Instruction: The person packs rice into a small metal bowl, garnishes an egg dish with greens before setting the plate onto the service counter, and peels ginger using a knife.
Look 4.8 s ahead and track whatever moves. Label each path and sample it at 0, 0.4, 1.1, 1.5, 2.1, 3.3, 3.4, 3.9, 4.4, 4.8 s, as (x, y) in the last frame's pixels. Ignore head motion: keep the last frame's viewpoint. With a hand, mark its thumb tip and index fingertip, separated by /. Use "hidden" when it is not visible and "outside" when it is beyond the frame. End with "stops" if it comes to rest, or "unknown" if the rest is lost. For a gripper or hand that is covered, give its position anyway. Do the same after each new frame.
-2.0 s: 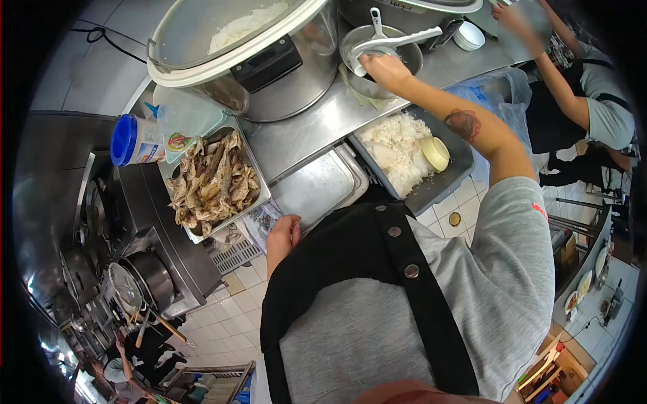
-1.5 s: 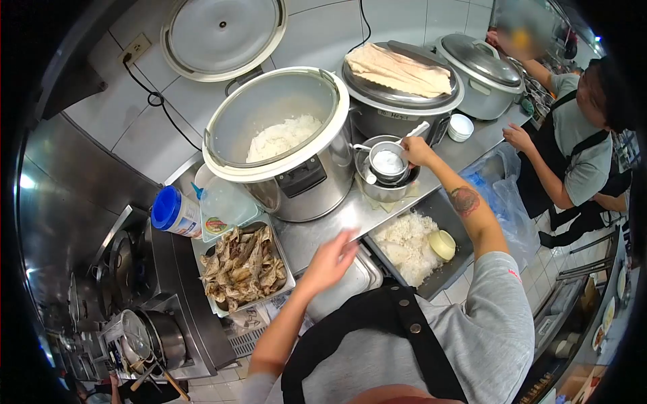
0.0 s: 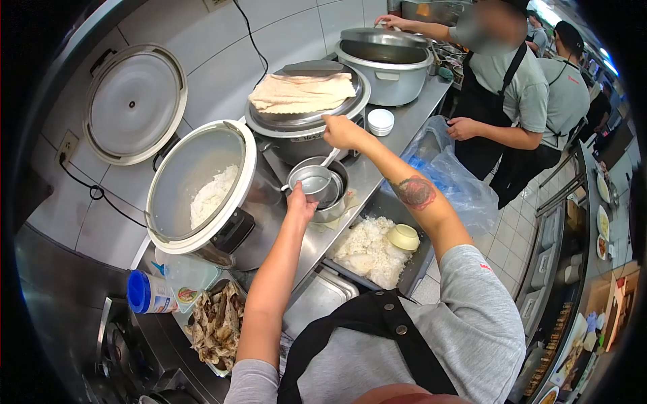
small metal rice bowl: (311, 182) (310, 172) (302, 169) (307, 166) (314, 206) (156, 272) (150, 250) (140, 237) (136, 211) (170, 189)
white rice paddle: (286, 187) (286, 187) hidden hidden (334, 198) hidden hidden hidden (165, 193) (149, 171)
long white plastic utensil: (330, 159) (337, 149) (337, 147) (315, 167) stops
left hand: (297, 179)/(305, 181) (298, 172)/(308, 174) (298, 177)/(300, 160) (303, 175)/(306, 157) (320, 216)/(323, 203) (146, 295)/(147, 267) (140, 274)/(141, 249) (152, 219)/(127, 241) (150, 196)/(126, 218) (147, 191)/(160, 194)
right hand: (329, 133)/(323, 123) (319, 179)/(308, 177) (324, 169)/(322, 165) (303, 205)/(301, 202) (367, 210)/(365, 199) (214, 194)/(213, 189) (212, 198)/(210, 195) (226, 212)/(223, 214) (194, 173)/(203, 167) (158, 148)/(162, 142)

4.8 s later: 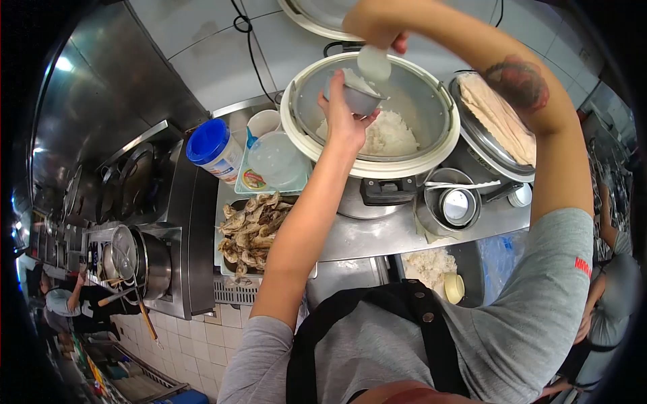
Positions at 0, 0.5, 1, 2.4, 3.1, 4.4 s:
small metal rice bowl: (358, 93) (310, 101) (304, 103) (335, 87) (344, 86) (348, 85)
white rice paddle: (374, 63) (369, 99) (365, 130) hidden (373, 58) (357, 76)
left hand: (338, 73)/(336, 84) (309, 112)/(276, 100) (304, 107)/(275, 105) (320, 84)/(309, 78) (332, 76)/(315, 77) (352, 93)/(318, 71)
right hand: (385, 47)/(394, 46) (361, 154)/(358, 152) (383, 139)/(380, 137) (366, 159)/(363, 156) (397, 71)/(390, 57) (395, 105)/(380, 74)

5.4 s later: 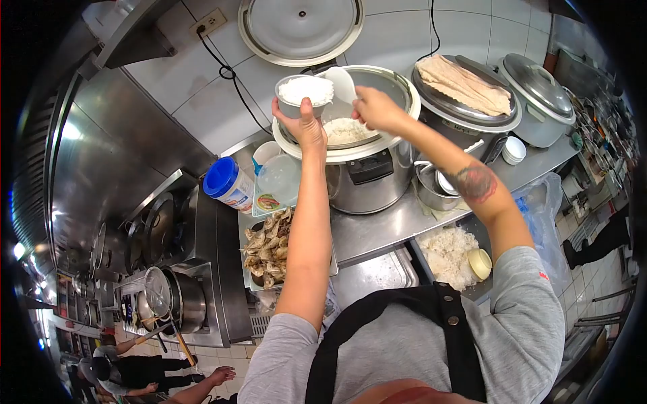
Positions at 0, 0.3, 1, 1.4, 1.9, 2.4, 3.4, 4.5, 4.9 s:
small metal rice bowl: (304, 94) (306, 94) (318, 98) (325, 199) (373, 233) stops
white rice paddle: (342, 85) (321, 80) (322, 84) (429, 152) (386, 236) (378, 234) (367, 232) stops
left hand: (306, 100)/(278, 96) (311, 99)/(280, 94) (282, 99)/(309, 82) (284, 205)/(330, 168) (361, 233)/(365, 230) (358, 239)/(360, 233) (358, 239)/(356, 234) (360, 240)/(357, 241) (361, 240)/(357, 241)
right hand: (356, 100)/(352, 97) (343, 101)/(338, 92) (357, 88)/(329, 78) (447, 172)/(441, 169) (398, 242)/(393, 227) (383, 241)/(379, 231) (369, 235)/(368, 224) (379, 247)/(375, 233) (371, 232)/(371, 223)

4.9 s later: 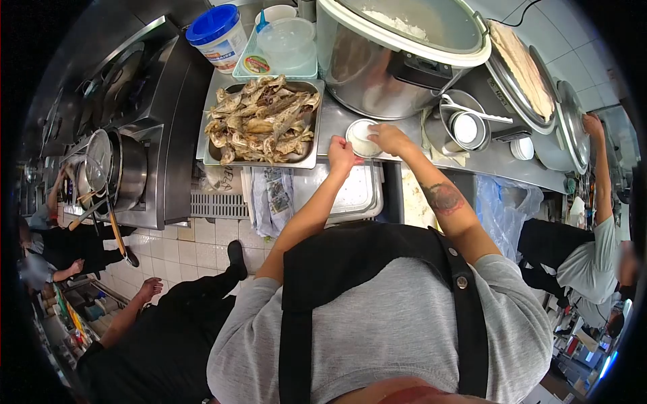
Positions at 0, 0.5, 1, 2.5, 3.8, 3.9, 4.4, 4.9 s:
small metal rice bowl: (365, 137) (366, 137) (369, 137) (378, 152) (298, 171) (299, 175) (320, 161) (359, 208)
white rice paddle: (366, 134) (368, 137) (375, 140) (469, 147) hidden hidden hidden hidden
round rice cooker lid: outside outside outside outside hidden hidden outside (528, 77)
left hand: (351, 142)/(345, 141) (349, 143)/(347, 144) (351, 140)/(352, 144) (350, 155)/(350, 159) (287, 197)/(291, 203) (289, 201)/(292, 206) (296, 178)/(298, 182) (323, 193)/(319, 197)
right hand: (369, 138)/(370, 128) (367, 149)/(367, 132) (380, 151)/(386, 137) (452, 125)/(451, 124) unknown

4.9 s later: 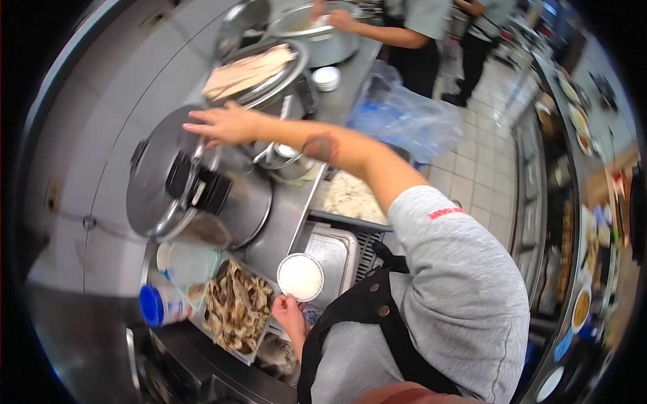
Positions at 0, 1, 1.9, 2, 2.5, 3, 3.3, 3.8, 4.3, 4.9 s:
small metal rice bowl: (300, 277) (555, 201) (567, 113) (568, 108) (566, 96) (572, 103) stops
round rice cooker lid: (177, 172) (458, 93) hidden hidden hidden hidden hidden hidden hidden hidden
left hand: (290, 294)/(291, 299) (541, 196)/(540, 198) (561, 109)/(560, 111) (563, 105)/(562, 107) (563, 94)/(562, 95) (565, 101)/(564, 102) (583, 106)/(584, 102) (594, 139)/(598, 139) (599, 184)/(602, 185) (597, 203)/(599, 206)
right hand: (213, 150)/(187, 128) (561, 206)/(546, 198) (576, 166)/(572, 166) (573, 164)/(569, 164) (585, 162)/(583, 163) (584, 159)/(582, 160) (577, 152)/(576, 155) (578, 155)/(577, 160) (583, 213)/(581, 216) (574, 312)/(574, 311)

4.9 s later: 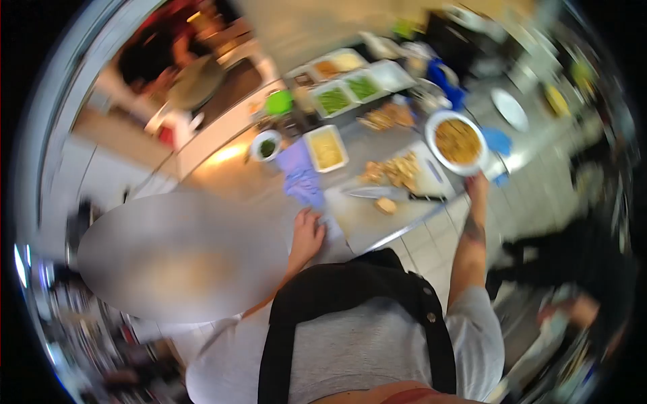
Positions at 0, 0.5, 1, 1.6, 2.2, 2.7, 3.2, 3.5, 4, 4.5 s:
white plate with egg omelette: (457, 142) (458, 136) (468, 170) (284, 243) (271, 238) (277, 236) (280, 238) (281, 238) (283, 238) (277, 236)
crumpled purple cloth: (303, 188) (303, 188) (303, 188) (303, 188) (299, 186) (293, 185) (307, 195) (295, 192) (304, 199) (298, 204)
left hand: (322, 227)/(319, 215) (355, 242)/(349, 236) (320, 257)/(314, 251) (250, 263)/(261, 259) (241, 256)/(246, 250) (236, 229)/(239, 228) (241, 233)/(244, 233) (248, 223)/(248, 222) (249, 224)/(248, 224) (242, 238)/(243, 238)
right hand: (481, 167)/(475, 164) (489, 151)/(483, 151) (504, 181)/(498, 176) (316, 222)/(310, 221) (302, 200)/(305, 196) (273, 208)/(273, 207) (308, 211)/(307, 209) (289, 218)/(285, 216) (311, 231)/(309, 233) (297, 243)/(293, 243)

